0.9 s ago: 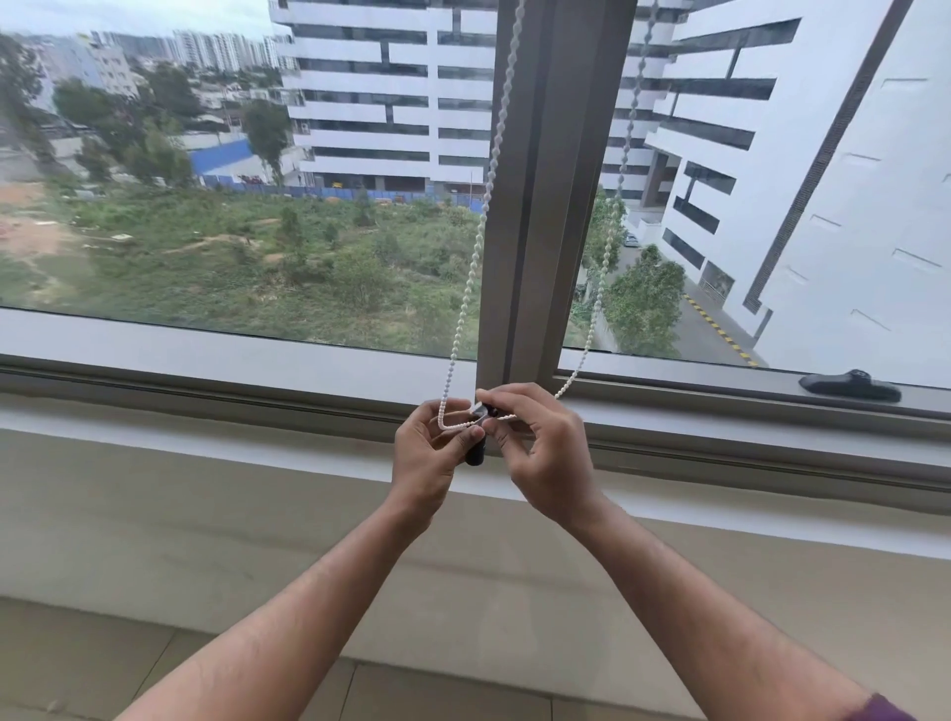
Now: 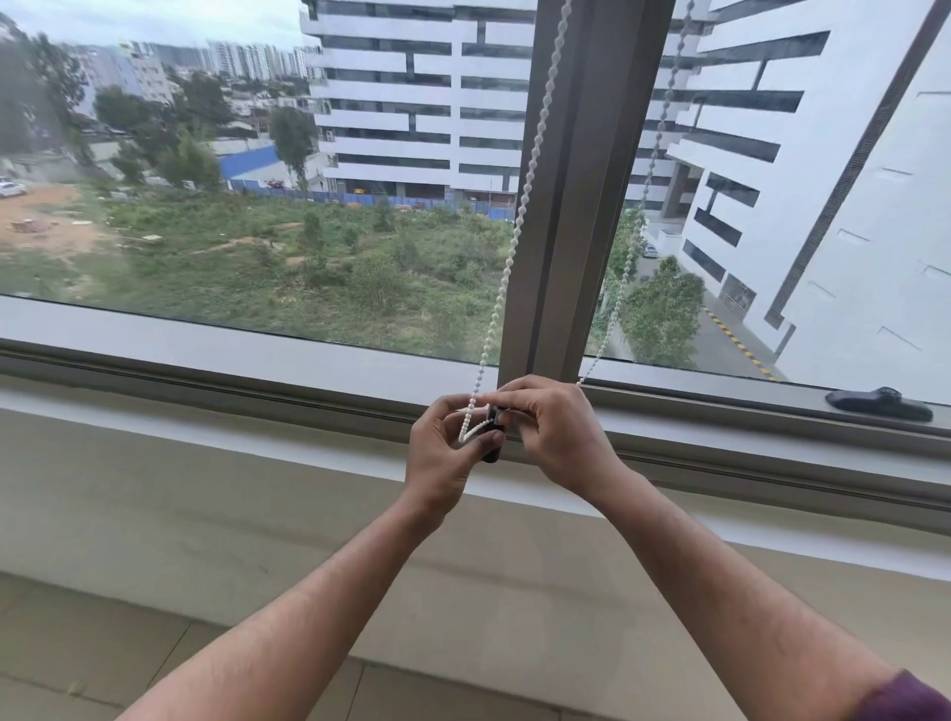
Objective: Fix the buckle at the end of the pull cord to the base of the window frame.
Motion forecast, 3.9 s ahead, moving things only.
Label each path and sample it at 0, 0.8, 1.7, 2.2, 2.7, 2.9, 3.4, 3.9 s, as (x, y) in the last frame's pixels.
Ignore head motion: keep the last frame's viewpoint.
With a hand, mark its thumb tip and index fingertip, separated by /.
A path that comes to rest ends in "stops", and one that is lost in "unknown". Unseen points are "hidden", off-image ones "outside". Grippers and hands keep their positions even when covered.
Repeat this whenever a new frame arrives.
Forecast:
white beaded pull cord: (516, 238) (541, 232) (525, 232) (554, 238) (562, 234) (563, 234) (565, 231) (571, 241)
black cord buckle: (492, 436) (493, 440) (499, 450) (511, 470) (519, 462) (517, 461) (512, 463) (507, 464)
left hand: (499, 436)/(480, 411) (506, 442)/(472, 412) (512, 447)/(483, 416) (514, 480)/(508, 451) (521, 469)/(516, 448) (500, 461)/(515, 437) (508, 446)/(515, 438) (503, 446)/(510, 439)
right hand: (510, 414)/(486, 393) (508, 417)/(500, 399) (503, 436)/(513, 419) (511, 471)/(513, 457) (515, 458)/(518, 441) (516, 455)/(518, 441) (515, 459)/(507, 440) (511, 457)/(498, 438)

